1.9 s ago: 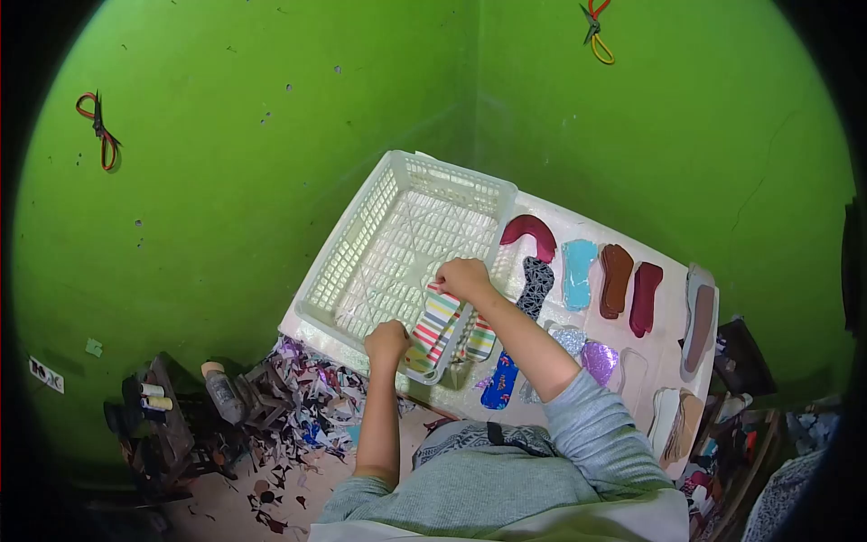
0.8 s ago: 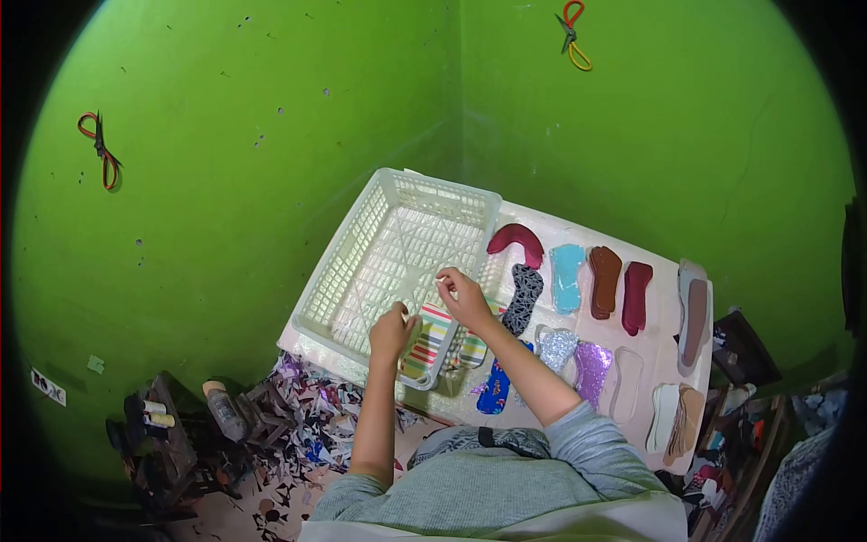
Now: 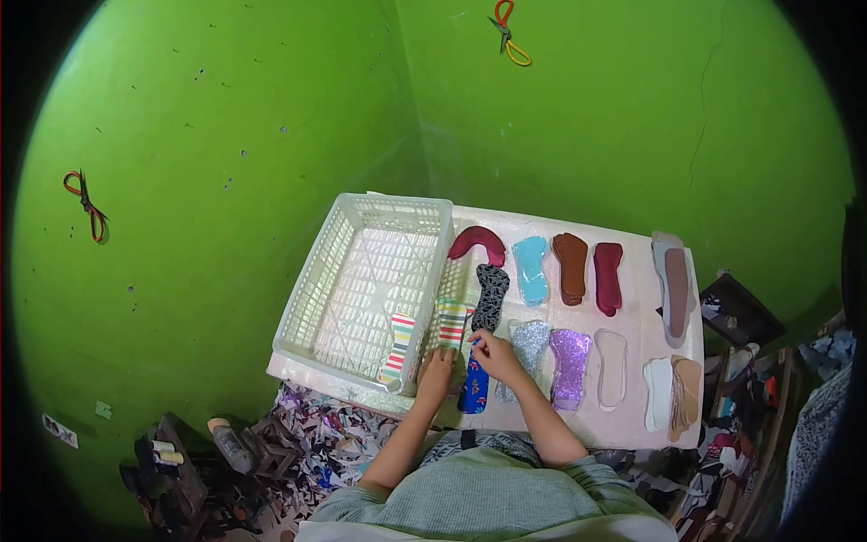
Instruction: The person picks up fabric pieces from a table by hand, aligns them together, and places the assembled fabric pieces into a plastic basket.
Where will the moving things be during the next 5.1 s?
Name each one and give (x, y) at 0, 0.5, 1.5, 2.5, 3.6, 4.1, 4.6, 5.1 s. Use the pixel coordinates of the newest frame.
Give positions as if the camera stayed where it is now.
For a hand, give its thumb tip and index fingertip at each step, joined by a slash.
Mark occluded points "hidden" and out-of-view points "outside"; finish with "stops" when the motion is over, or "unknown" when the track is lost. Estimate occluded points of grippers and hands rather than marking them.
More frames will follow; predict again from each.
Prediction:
striped fabric insole piece: (450, 329) (450, 329) (428, 310) (394, 342) (391, 340) stops
left hand: (449, 369)/(450, 349) (448, 362)/(447, 358) (407, 345)/(401, 334) (378, 367)/(378, 364) (390, 357)/(380, 352) (407, 340)/(402, 334) (453, 367)/(455, 352) (446, 366)/(448, 359)
right hand: (473, 348)/(472, 341) (467, 355)/(465, 348) (438, 291)/(438, 277) (405, 304)/(406, 308) (388, 307)/(385, 307) (449, 332)/(444, 329) (471, 360)/(468, 358) (468, 365)/(464, 361)

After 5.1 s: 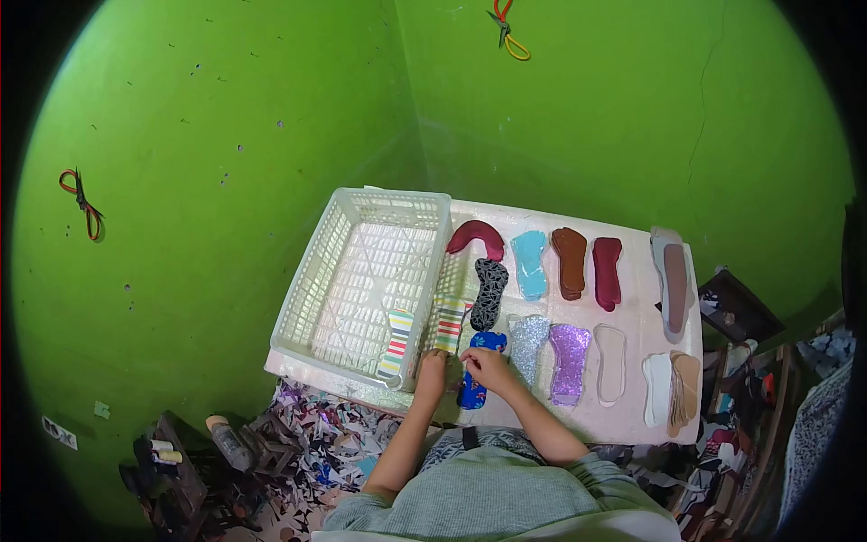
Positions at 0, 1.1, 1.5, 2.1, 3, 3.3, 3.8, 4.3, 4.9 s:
striped fabric insole piece: (448, 327) (431, 305) (386, 318) (399, 342) stops
left hand: (445, 362)/(447, 354) (404, 344)/(406, 329) (366, 334)/(363, 322) (386, 360)/(378, 347) (382, 366)/(383, 354) (392, 370)/(381, 357) (379, 325)/(370, 327) (453, 361)/(452, 350) (448, 363)/(452, 348)
right hand: (468, 360)/(463, 356) (452, 288)/(458, 267) (387, 287)/(388, 280) (399, 300)/(399, 303) (396, 311)/(385, 315) (387, 309)/(384, 312) (394, 300)/(389, 298) (478, 334)/(474, 330) (476, 348)/(472, 345)

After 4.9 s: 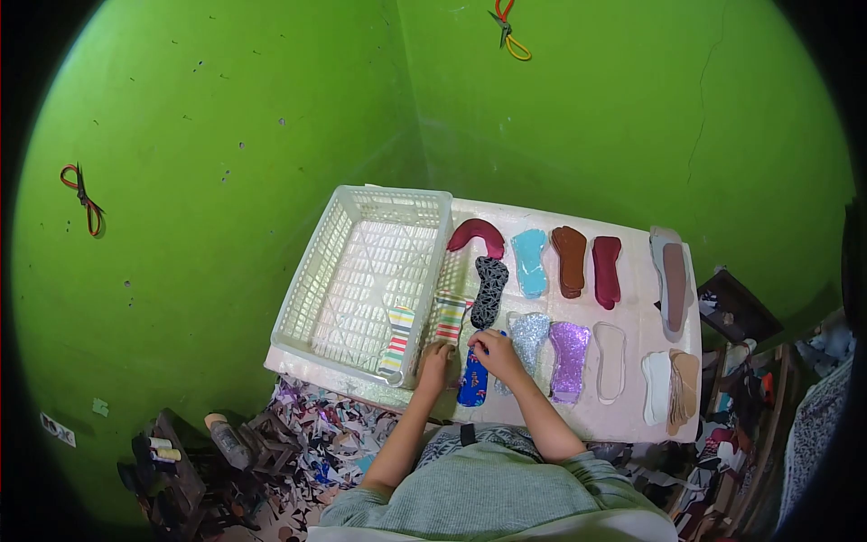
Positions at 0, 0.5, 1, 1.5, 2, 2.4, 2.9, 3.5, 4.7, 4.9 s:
striped fabric insole piece: (448, 325) (448, 325) (448, 325) (448, 325) (448, 325) (448, 325) (448, 325) (448, 325) (391, 306) (379, 310)
left hand: (449, 360)/(452, 345) (446, 361)/(451, 349) (446, 358)/(448, 348) (444, 361)/(448, 347) (446, 360)/(447, 347) (445, 356)/(446, 348) (446, 358)/(447, 350) (445, 356)/(445, 349) (370, 332)/(365, 315) (363, 334)/(357, 321)
right hand: (476, 345)/(473, 342) (476, 346)/(473, 345) (475, 347)/(471, 345) (475, 347)/(472, 345) (475, 347)/(472, 345) (475, 348)/(471, 346) (473, 350)/(470, 348) (473, 349)/(469, 347) (404, 278)/(405, 273) (383, 281)/(384, 276)

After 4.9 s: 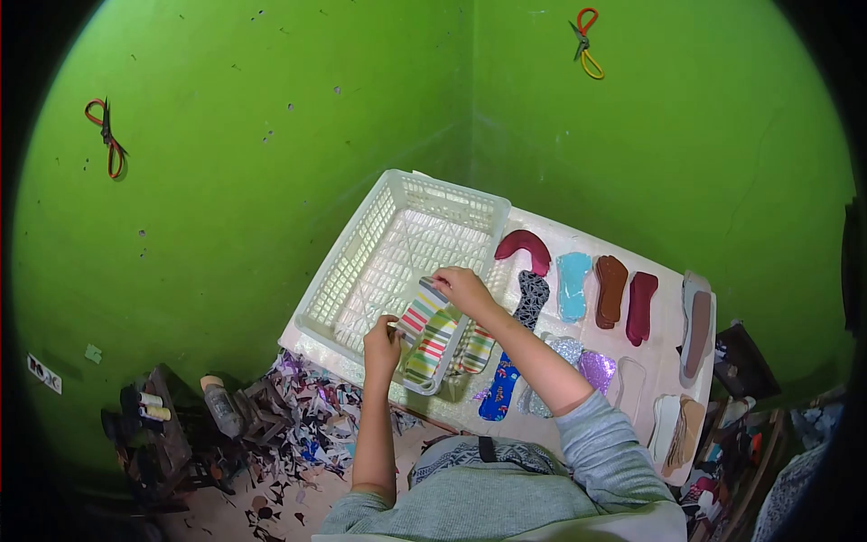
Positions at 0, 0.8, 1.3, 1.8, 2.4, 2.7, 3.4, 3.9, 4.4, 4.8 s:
striped fabric insole piece: (421, 312) (430, 344) stops
left hand: (400, 333)/(395, 318) (408, 357)/(405, 352) (418, 364)/(409, 345) (420, 362)/(414, 350) (412, 313)/(407, 311) (466, 356)/(464, 348) (482, 372)/(482, 352) (475, 369)/(479, 361) stops
right hand: (433, 283)/(434, 278) (440, 307)/(441, 305) (433, 300)/(424, 301) (432, 297)/(425, 297) (459, 323)/(453, 320) (500, 346)/(494, 341) (514, 360)/(511, 356) stops

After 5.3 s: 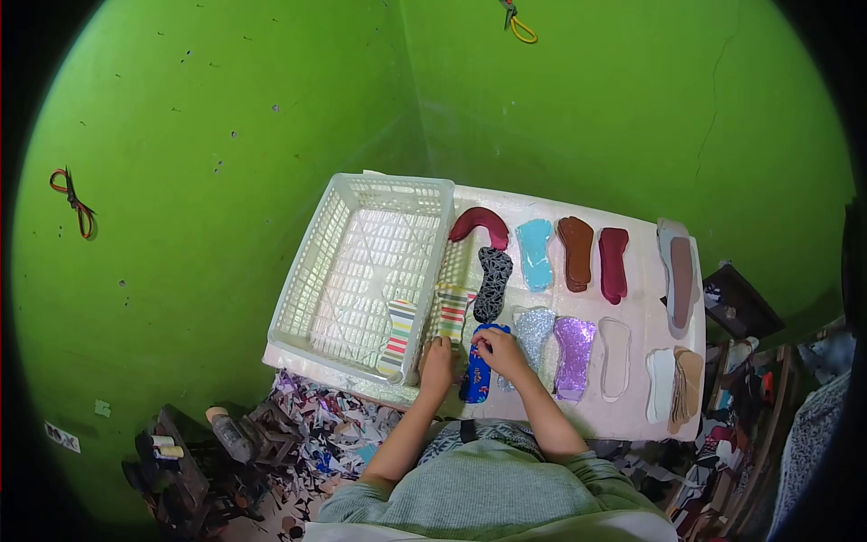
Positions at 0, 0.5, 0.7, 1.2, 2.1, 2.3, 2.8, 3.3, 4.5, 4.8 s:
striped fabric insole piece: (451, 317) (451, 317) (451, 317) (467, 327) (399, 298) (386, 296) (398, 327) (402, 336) stops
left hand: (454, 355)/(447, 346) (451, 355)/(447, 348) (449, 352)/(446, 349) (469, 363)/(471, 352) (390, 327)/(377, 313) (372, 326)/(368, 320) (383, 351)/(381, 347) (388, 365)/(381, 351) (394, 356)/(392, 336) (397, 347)/(391, 337)
right hand: (480, 342)/(477, 341) (480, 345)/(476, 342) (480, 345)/(476, 342) (465, 332)/(459, 336) (394, 273)/(394, 268) (382, 274)/(387, 261) (396, 293)/(399, 292) (408, 302)/(406, 295) (399, 301)/(388, 306) (382, 288)/(381, 285)

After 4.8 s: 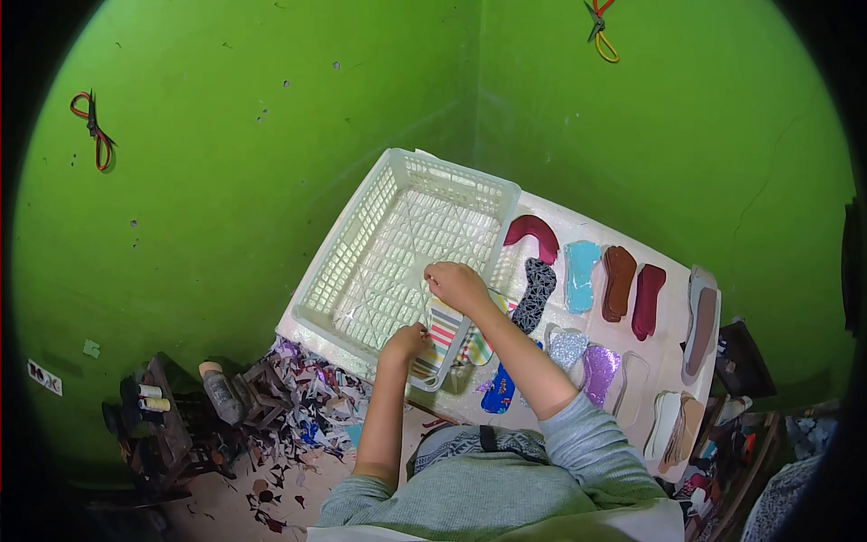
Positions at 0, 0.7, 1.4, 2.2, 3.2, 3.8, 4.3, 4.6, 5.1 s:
diagonally striped fabric insole piece: (480, 343) (480, 343) (480, 343) (511, 335) (427, 308) (434, 332) stops
left hand: (429, 344)/(423, 333) (493, 372)/(498, 362) (481, 362)/(487, 351) (504, 371)/(503, 363) (410, 323)/(407, 316) (410, 349)/(407, 344) (425, 355)/(417, 338) (412, 339)/(413, 338) (419, 338)/(414, 330)
right hand: (431, 284)/(430, 280) (517, 341)/(520, 334) (517, 358)/(520, 355) (519, 331)/(507, 320) (432, 282)/(437, 276) (452, 297)/(451, 299) (447, 297)/(432, 291) (449, 302)/(433, 297) (437, 295)/(435, 296)

